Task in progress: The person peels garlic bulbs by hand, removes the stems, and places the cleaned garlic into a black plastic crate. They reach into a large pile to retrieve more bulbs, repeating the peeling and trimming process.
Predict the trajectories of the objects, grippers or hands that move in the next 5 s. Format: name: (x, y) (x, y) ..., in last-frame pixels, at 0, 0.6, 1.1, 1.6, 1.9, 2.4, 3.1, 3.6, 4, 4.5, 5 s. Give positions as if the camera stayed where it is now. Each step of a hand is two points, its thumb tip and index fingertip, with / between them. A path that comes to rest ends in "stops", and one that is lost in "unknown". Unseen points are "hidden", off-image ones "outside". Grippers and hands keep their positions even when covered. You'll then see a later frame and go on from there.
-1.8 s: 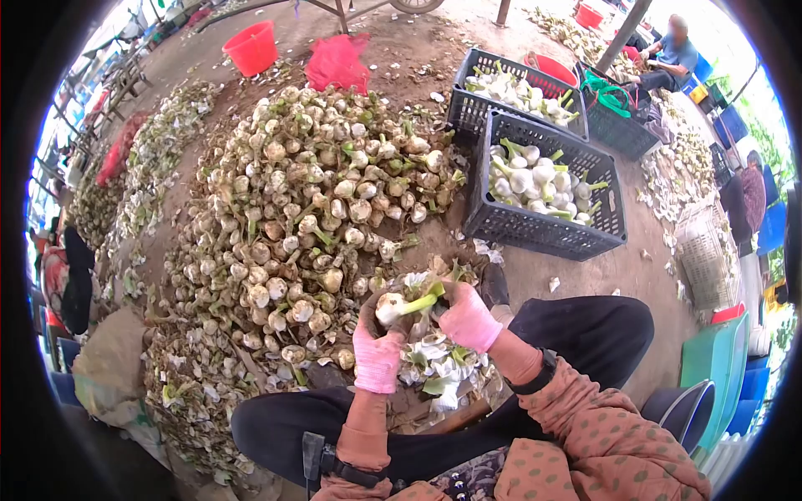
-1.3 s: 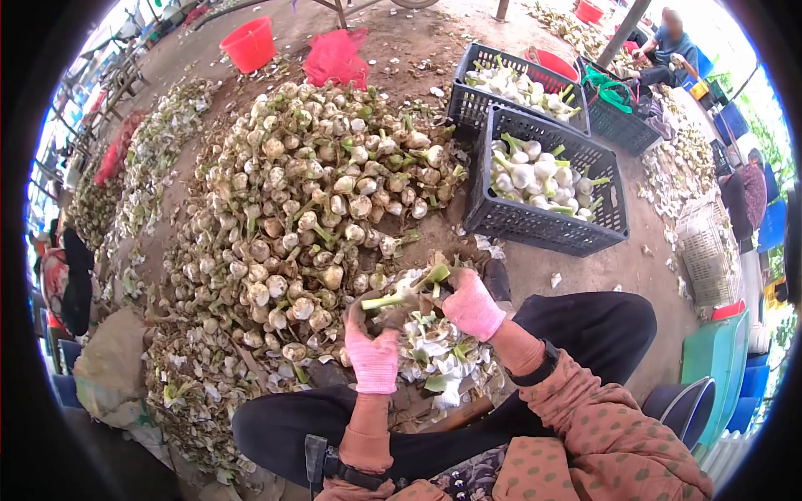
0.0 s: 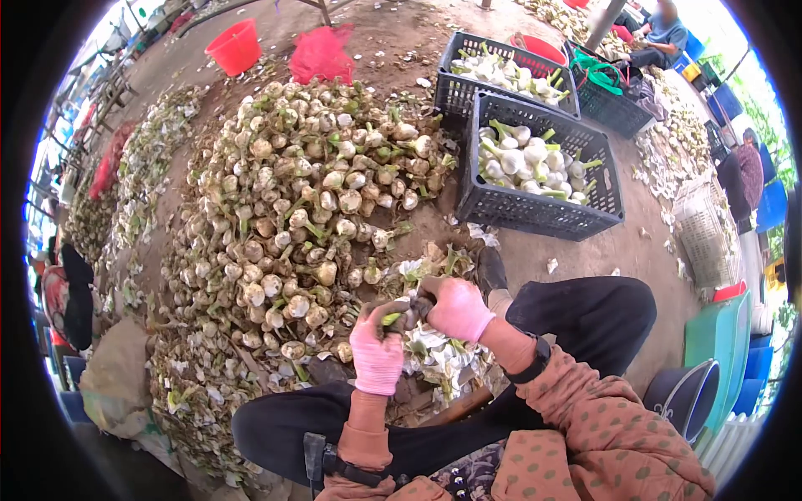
small garlic bulb with green stem: (403, 318) (402, 295) hidden hidden hidden hidden hidden hidden hidden hidden hidden
garlic bulb with green stem: hidden hidden hidden hidden (372, 280) (388, 306) (385, 312) (391, 310) (408, 310) (400, 314) (409, 322)
left hand: (396, 323)/(402, 305) (383, 314)/(375, 299) (407, 313)/(402, 300) (397, 323)/(392, 296) (372, 311)/(354, 295) (408, 315)/(377, 290) (399, 324)/(375, 296) (404, 320)/(386, 292) (415, 327)/(402, 293) (398, 319)/(398, 296) (400, 328)/(405, 298)
right hand: (427, 303)/(428, 298) (408, 313)/(397, 281) (483, 111)/(481, 107) (386, 253)/(378, 236) (380, 287)/(370, 269) (390, 296)/(392, 272) (404, 305)/(400, 292) (423, 298)/(411, 285) (446, 290)/(433, 262) (433, 303)/(425, 294) (455, 317)/(442, 304)

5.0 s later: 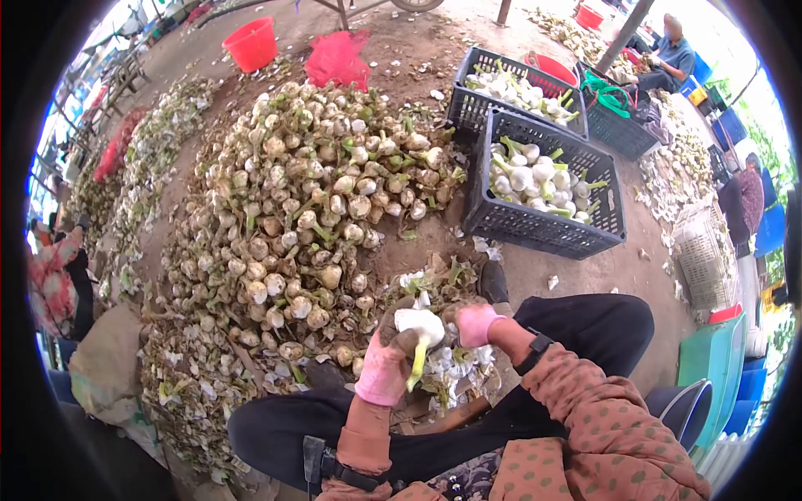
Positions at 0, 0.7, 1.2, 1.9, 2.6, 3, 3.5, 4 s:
garlic bulb with green stem: (420, 327) (417, 323) (539, 83) hidden hidden hidden hidden hidden
garlic bulb with green stem: hidden hidden hidden (392, 321) (392, 315) (391, 313) (397, 311) (424, 319)
left hand: (412, 332)/(416, 304) (397, 306)/(397, 306) (427, 336)/(428, 318) (391, 321)/(377, 300) (405, 324)/(382, 299) (408, 324)/(387, 301) (370, 305)/(396, 302) (426, 331)/(416, 299)
right hand: (459, 326)/(446, 314) (426, 338)/(410, 300) (519, 120)/(509, 114) (378, 309)/(378, 299) (389, 296)/(389, 294) (401, 306)/(401, 299) (414, 312)/(415, 295) (444, 275)/(438, 260)

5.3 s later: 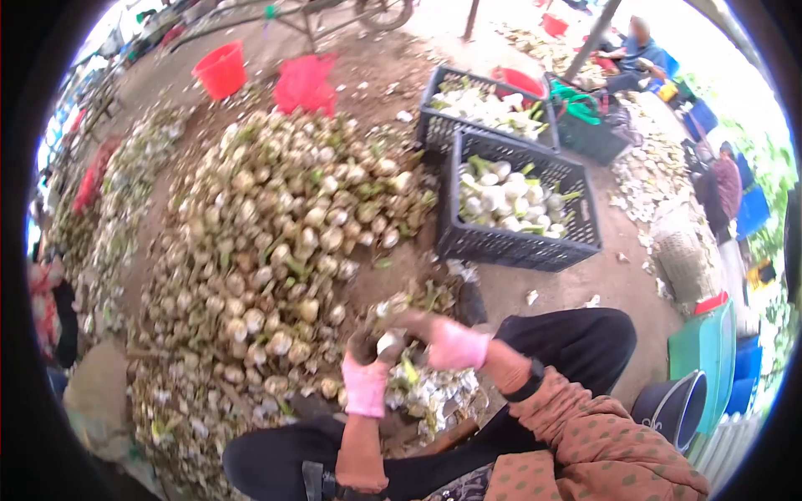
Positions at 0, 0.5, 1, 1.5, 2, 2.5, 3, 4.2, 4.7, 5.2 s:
garlic bulb with long green stem: hidden hidden hidden (356, 339) (373, 347) (375, 349) (382, 350) (385, 355) (386, 359) (397, 362)
left hand: (395, 346)/(375, 325) (379, 342)/(368, 332) (369, 346)/(359, 333) (367, 350)/(344, 331) (384, 364)/(360, 338) (390, 365)/(369, 336) (377, 363)/(383, 342) (383, 365)/(377, 338) (381, 366)/(380, 343) (392, 370)/(391, 348)
right hand: (414, 351)/(387, 326) (470, 161)/(465, 157) (341, 322)/(331, 309) (367, 336)/(352, 329) (364, 341)/(368, 328) (387, 341)/(385, 327) (397, 340)/(392, 330) (419, 344)/(396, 334) (416, 355)/(406, 343) (428, 329)/(417, 321)

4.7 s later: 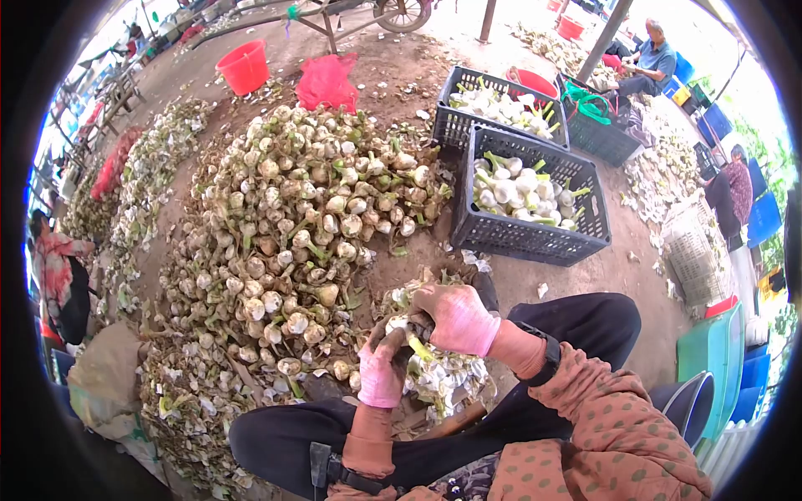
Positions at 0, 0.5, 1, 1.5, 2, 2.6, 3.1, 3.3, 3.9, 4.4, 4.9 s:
garlic bulb with long green stem: (400, 328) (410, 330) (406, 335) (418, 353) (415, 334) (369, 321) (488, 152) hidden hidden hidden hidden
large garlic bulb with green stem: hidden hidden hidden hidden hidden hidden hidden hidden (365, 298) (391, 309) (386, 314)
left hand: (395, 335)/(394, 315) (404, 338)/(405, 318) (427, 341)/(416, 323) (438, 365)/(427, 345) (432, 344)/(403, 310) (381, 320)/(359, 313) (395, 327)/(380, 314) (394, 323)/(382, 311) (381, 321)/(361, 305) (399, 325)/(373, 293) (401, 329)/(371, 298)
right hand: (428, 324)/(420, 312) (440, 306)/(430, 299) (440, 327)/(415, 319) (445, 348)/(433, 341) (449, 305)/(442, 295) (420, 363)/(419, 341) (492, 174)/(482, 173) (436, 164)/(433, 159) (365, 290)/(368, 279) (390, 282)/(389, 276) (403, 306)/(401, 290)

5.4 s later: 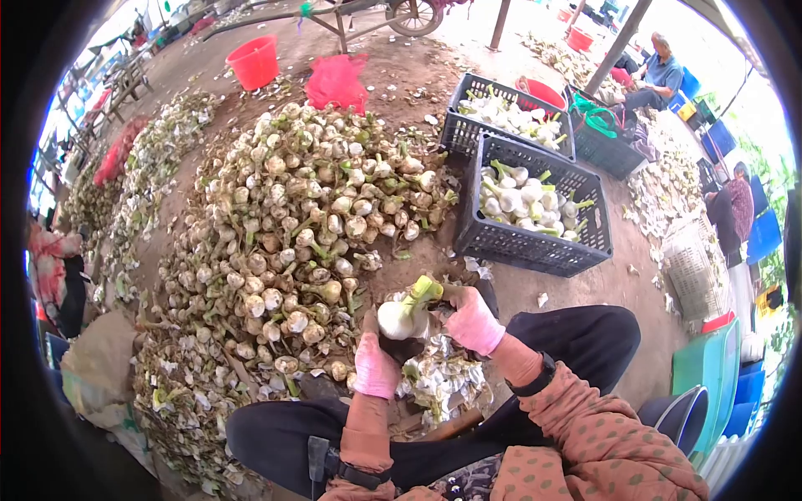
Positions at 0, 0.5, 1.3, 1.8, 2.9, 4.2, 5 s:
large garlic bulb with green stem: (400, 319) (425, 333) (417, 328) (419, 334) (495, 228) hidden hidden
left hand: (375, 317)/(393, 307) (430, 349)/(415, 313) (412, 333)/(414, 308) (415, 341)/(399, 303) (417, 318)/(399, 302) (405, 327)/(381, 300) (406, 326)/(381, 303)
right hand: (431, 313)/(422, 293) (444, 289)/(437, 273) (442, 319)/(438, 309) (453, 318)/(440, 307) (500, 235)/(491, 226) (387, 302)/(389, 297) (415, 319)/(407, 303)

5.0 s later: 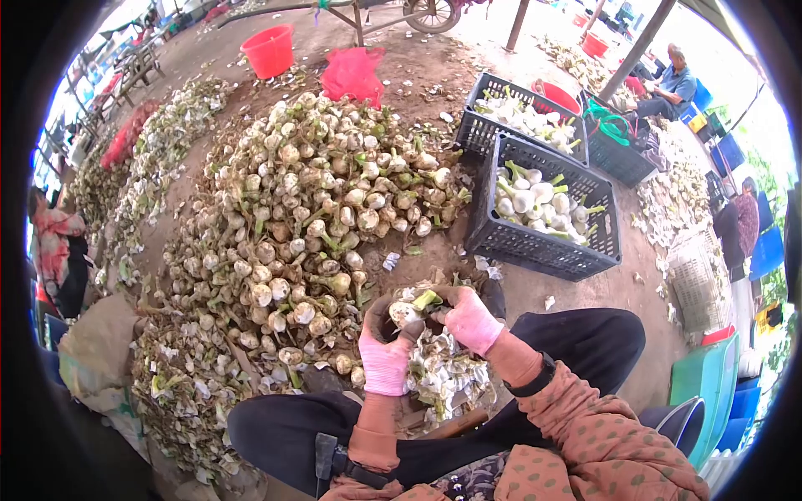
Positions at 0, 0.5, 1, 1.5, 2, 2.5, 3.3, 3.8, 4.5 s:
garlic bulb with short green stem: (405, 313) (413, 322) (429, 326) (426, 324) (427, 328) (436, 327) (431, 328) (492, 197) hidden
left hand: (420, 322)/(395, 298) (425, 324)/(416, 300) (436, 338)/(421, 304) (440, 336)/(422, 309) (420, 323)/(428, 309) (432, 336)/(432, 314) (446, 335)/(423, 317) (428, 326)/(414, 314) (408, 312)/(399, 308)
right hand: (429, 315)/(421, 298) (443, 324)/(432, 311) (453, 291)/(447, 276) (468, 315)/(437, 303) (457, 325)/(446, 309) (468, 313)/(451, 305) (468, 317)/(441, 293) (504, 201)/(496, 194) (436, 178)/(446, 166)

